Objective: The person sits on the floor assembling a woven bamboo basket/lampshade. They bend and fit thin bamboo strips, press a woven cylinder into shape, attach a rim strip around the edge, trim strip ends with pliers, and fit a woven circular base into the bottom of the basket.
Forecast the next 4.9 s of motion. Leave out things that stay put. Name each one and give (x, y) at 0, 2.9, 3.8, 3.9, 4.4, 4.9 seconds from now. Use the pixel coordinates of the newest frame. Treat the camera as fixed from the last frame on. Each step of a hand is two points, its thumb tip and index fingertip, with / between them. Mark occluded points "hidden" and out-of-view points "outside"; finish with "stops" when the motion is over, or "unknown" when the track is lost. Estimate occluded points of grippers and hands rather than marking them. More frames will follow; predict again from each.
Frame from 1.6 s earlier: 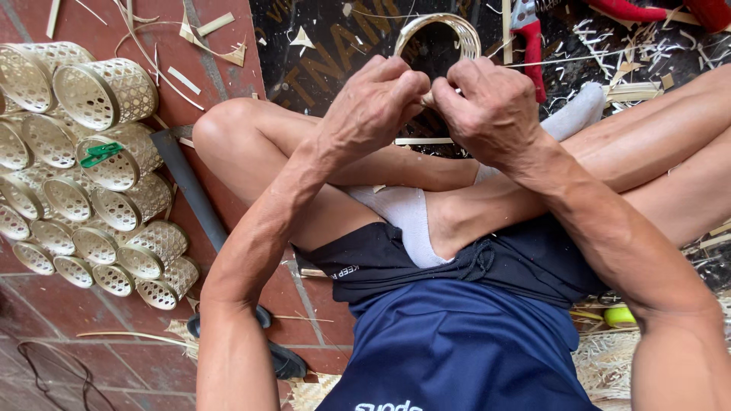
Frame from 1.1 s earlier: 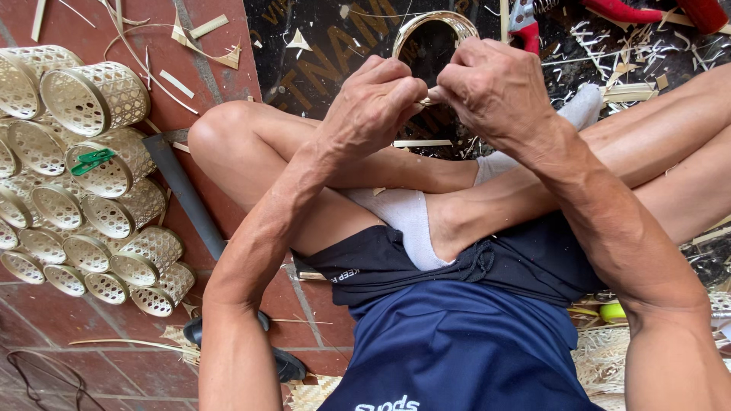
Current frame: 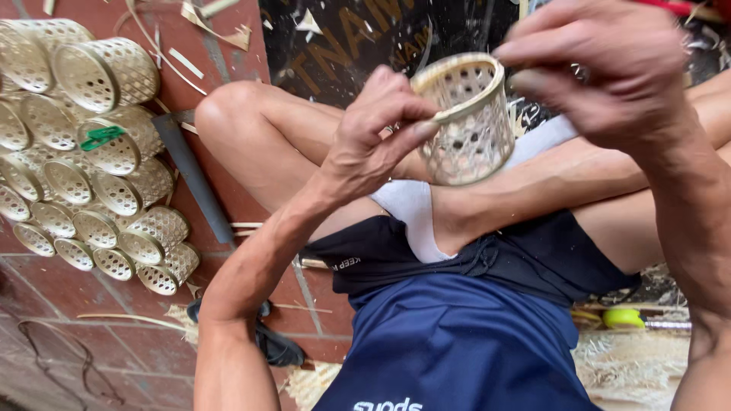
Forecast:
woven bamboo cylinder: (463, 120) (448, 96) (450, 92) (450, 89) (438, 178) (437, 221)
thin bamboo rim strip: (463, 87) (451, 109) (436, 80) (427, 84) (430, 185) (453, 261)
left hand: (435, 130)/(433, 114) (443, 147)/(447, 137) (437, 149)/(448, 137) (432, 143)/(443, 132) (416, 248)/(432, 222) (406, 285)/(421, 262)
right hand: (517, 70)/(520, 64) (495, 105)/(497, 97) (468, 145)/(477, 140) (468, 139)/(472, 133) (463, 243)/(455, 224) (491, 289)/(465, 265)

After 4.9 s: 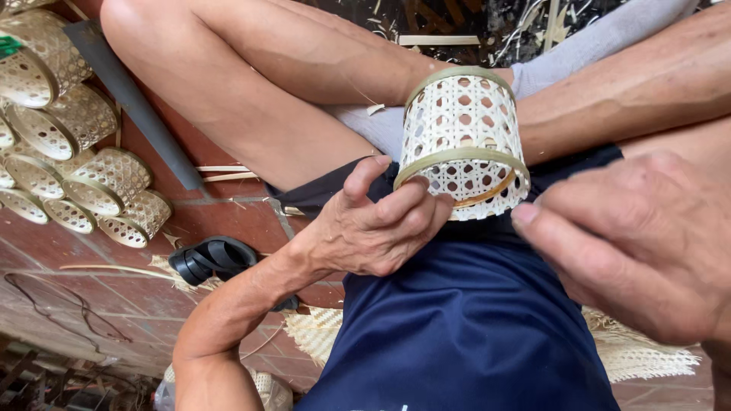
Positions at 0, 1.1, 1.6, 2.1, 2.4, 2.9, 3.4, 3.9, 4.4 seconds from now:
woven bamboo cylinder: (461, 143) (531, 138) outside outside outside outside outside outside outside
thin bamboo rim strip: (485, 195) (563, 119) (713, 47) outside outside (681, 2) outside outside outside
left hand: (420, 228)/(441, 198) (517, 216)/(529, 171) (534, 26)/outside (493, 86)/(499, 12) (468, 79)/(483, 16) (510, 25)/outside (437, 102)/(449, 68) (451, 58)/(483, 13) (465, 22)/outside
right hand: (547, 232)/(518, 199) (587, 223)/(587, 205) outside outside outside outside (650, 102)/(643, 68) (534, 42)/(517, 18) (527, 39)/(512, 12)

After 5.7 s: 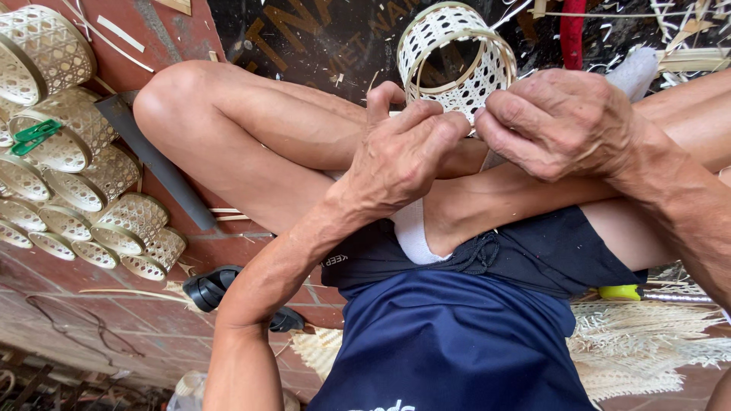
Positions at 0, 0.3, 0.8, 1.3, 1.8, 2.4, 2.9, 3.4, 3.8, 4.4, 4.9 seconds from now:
woven bamboo cylinder: (455, 66) (438, 61) (418, 55) (418, 48) (426, 45) (442, 34) (455, 41) (436, 190) (435, 209) (437, 231) (430, 234)
thin bamboo rim strip: (459, 46) (492, 85) (431, 102) (431, 95) (425, 50) (433, 9) (448, 70) (444, 243) (446, 279) (464, 306) (429, 312)
left hand: (457, 143)/(460, 125) (437, 132)/(444, 120) (427, 137)/(439, 128) (424, 129)/(435, 128) (419, 122)/(416, 128) (418, 102)/(415, 89) (416, 96)/(427, 58) (390, 263)/(407, 251) (395, 294)/(415, 284) (427, 336)/(435, 318) (396, 321)/(414, 304)
right hand: (504, 125)/(484, 112) (488, 145)/(471, 134) (483, 151)/(461, 138) (475, 139)/(461, 127) (449, 114)/(451, 101) (477, 84)/(475, 69) (489, 81)/(492, 71) (410, 194)/(430, 154) (427, 217)/(427, 191) (478, 275)/(478, 243) (455, 316)/(439, 306)

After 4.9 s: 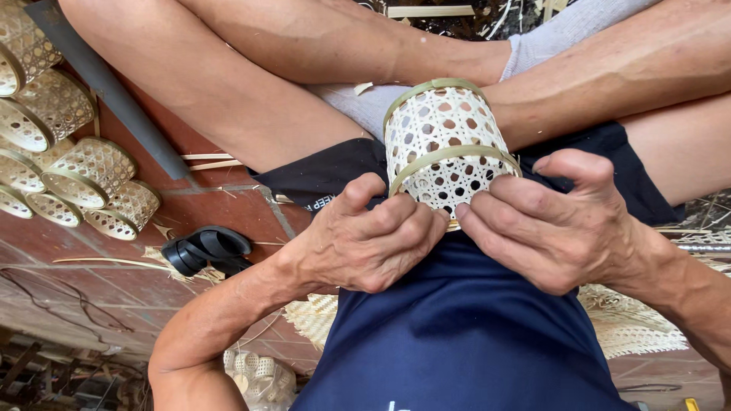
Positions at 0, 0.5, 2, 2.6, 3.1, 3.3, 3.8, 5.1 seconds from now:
woven bamboo cylinder: (448, 151) (441, 136) outside outside outside outside outside outside
thin bamboo rim strip: (453, 225) (439, 207) outside outside outside outside outside outside
left hand: (411, 241)/(435, 214) (397, 231)/(415, 200) outside outside outside outside outside outside
right hand: (486, 229)/(467, 215) (478, 219)/(459, 198) outside outside outside outside outside outside

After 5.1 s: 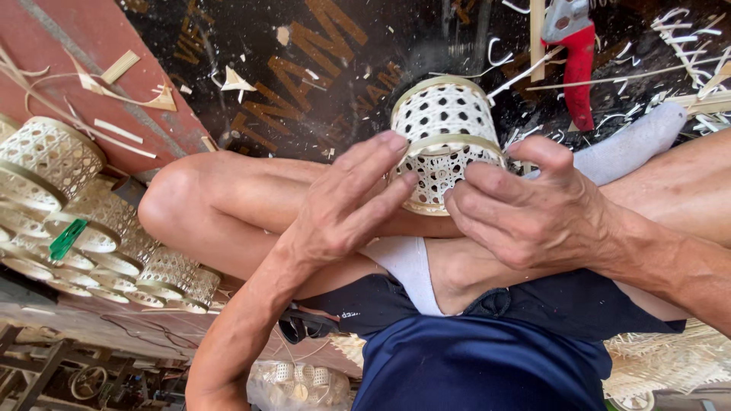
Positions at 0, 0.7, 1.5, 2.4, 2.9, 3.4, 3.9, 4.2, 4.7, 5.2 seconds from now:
woven bamboo cylinder: (445, 139) (447, 149) (450, 150) (446, 203) (445, 160) (457, 147) (455, 171) (456, 175) (465, 178) (450, 169)
thin bamboo rim strip: (428, 207) (431, 212) (434, 173) (465, 241) (464, 219) (470, 207) (469, 226) (462, 225) (468, 225) (480, 221)
left hand: (393, 199)/(404, 172) (402, 195)/(401, 186) (402, 205)/(408, 180) (426, 259)/(437, 240) (430, 239)/(441, 220) (436, 246)/(443, 218) (432, 256)/(436, 234) (425, 258)/(430, 230) (428, 257)/(431, 230) (448, 253)/(451, 228)
right hand: (469, 220)/(458, 198) (472, 226)/(458, 205) (454, 225)/(455, 210) (521, 232)/(511, 225) (518, 237)/(483, 209) (529, 232)/(492, 200) (524, 225)/(492, 206) (507, 222)/(490, 203) (522, 227)/(511, 215) (522, 216)/(533, 189)

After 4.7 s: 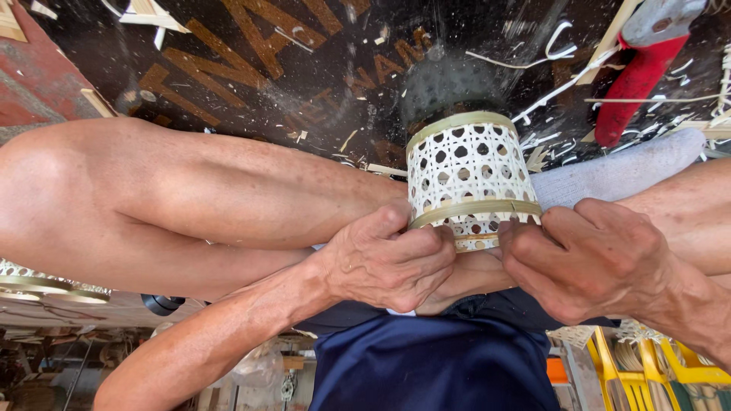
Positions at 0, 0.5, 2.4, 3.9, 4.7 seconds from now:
woven bamboo cylinder: (471, 179) (464, 172) (451, 139) stops
thin bamboo rim strip: (476, 237) (501, 241) (402, 142) hidden (439, 292)
left hand: (430, 270)/(438, 243) (456, 268)/(466, 246) (370, 185)/(381, 128) unknown
right hand: (532, 242)/(523, 230) (556, 246)/(581, 223) (443, 155)/(468, 145) outside (514, 286)/(514, 253)

